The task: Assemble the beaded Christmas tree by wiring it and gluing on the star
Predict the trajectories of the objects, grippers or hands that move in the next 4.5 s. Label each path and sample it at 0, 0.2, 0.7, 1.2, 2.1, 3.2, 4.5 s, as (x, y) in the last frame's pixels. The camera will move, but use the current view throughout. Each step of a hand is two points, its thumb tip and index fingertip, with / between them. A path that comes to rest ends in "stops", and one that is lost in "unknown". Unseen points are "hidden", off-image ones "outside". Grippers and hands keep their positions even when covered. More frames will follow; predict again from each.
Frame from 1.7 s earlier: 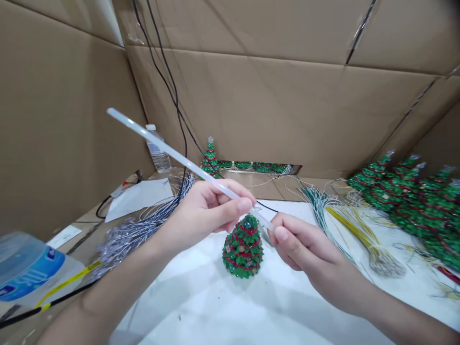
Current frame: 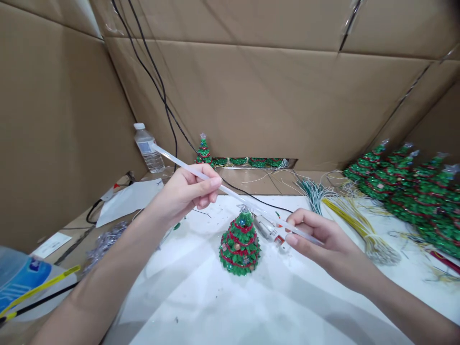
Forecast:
long translucent glue stick: (236, 196) (235, 196) (227, 202) (214, 185) (211, 179) (221, 194) (364, 249)
left hand: (230, 183)/(217, 189) (230, 185)/(217, 189) (244, 202)/(231, 206) (222, 182)/(212, 187) (224, 182)/(210, 185) (242, 205)/(241, 201) (226, 187)/(222, 199)
right hand: (283, 236)/(288, 239) (280, 244)/(276, 224) (253, 228)/(252, 233) (301, 258)/(302, 259) (331, 192)/(302, 194) (280, 225)/(279, 242) (412, 296)/(395, 293)

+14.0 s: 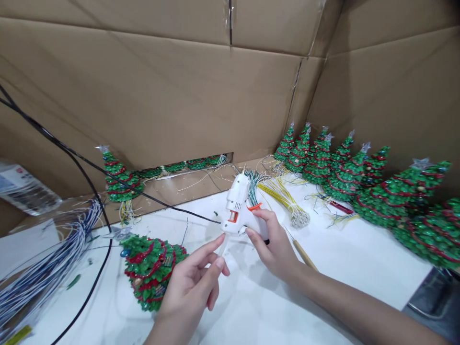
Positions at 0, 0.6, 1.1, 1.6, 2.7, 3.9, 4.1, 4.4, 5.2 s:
long translucent glue stick: (216, 271) (213, 267) (214, 267) (217, 279) (242, 323) (262, 276) (265, 274) (265, 269) (265, 269)
white hot glue gun: (240, 210) (240, 209) (239, 212) (240, 211) (211, 231) (212, 223) (214, 220) stops
left hand: (223, 255)/(223, 237) (222, 253)/(224, 236) (223, 254)/(222, 241) (228, 267)/(225, 243) outside (91, 273)/(100, 250) (96, 270)/(105, 244) (99, 254)/(112, 240) (121, 233)/(117, 243)
right hand: (250, 231)/(252, 216) (251, 233)/(252, 218) (249, 235)/(250, 220) (251, 230)/(251, 217) (222, 233)/(217, 224) (222, 221)/(216, 216) (227, 219)/(219, 214) (229, 214)/(221, 207) (299, 240)/(315, 244)

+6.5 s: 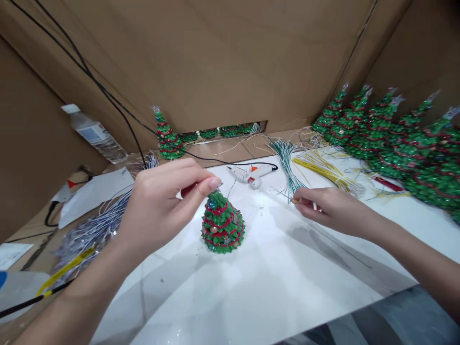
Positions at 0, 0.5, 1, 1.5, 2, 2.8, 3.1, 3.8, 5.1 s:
wooden-handled awl: (302, 203) (290, 215) (254, 165) (303, 232) (282, 191) (295, 253) (288, 254) (289, 274) (282, 256)
left hand: (217, 180)/(212, 193) (227, 191)/(221, 204) (214, 197)/(219, 208) (219, 207)/(225, 200) (216, 203)/(222, 207) (236, 218)/(210, 228) (225, 221)/(216, 226) (221, 222)/(222, 213) (219, 219)/(217, 219)
right hand: (296, 205)/(298, 208) (284, 212)/(280, 214) (264, 179)/(260, 180) (287, 210)/(290, 205) (283, 194)/(284, 192) (270, 221)/(275, 216) (266, 224)/(270, 222) (266, 228)/(272, 227) (261, 225)/(266, 228)

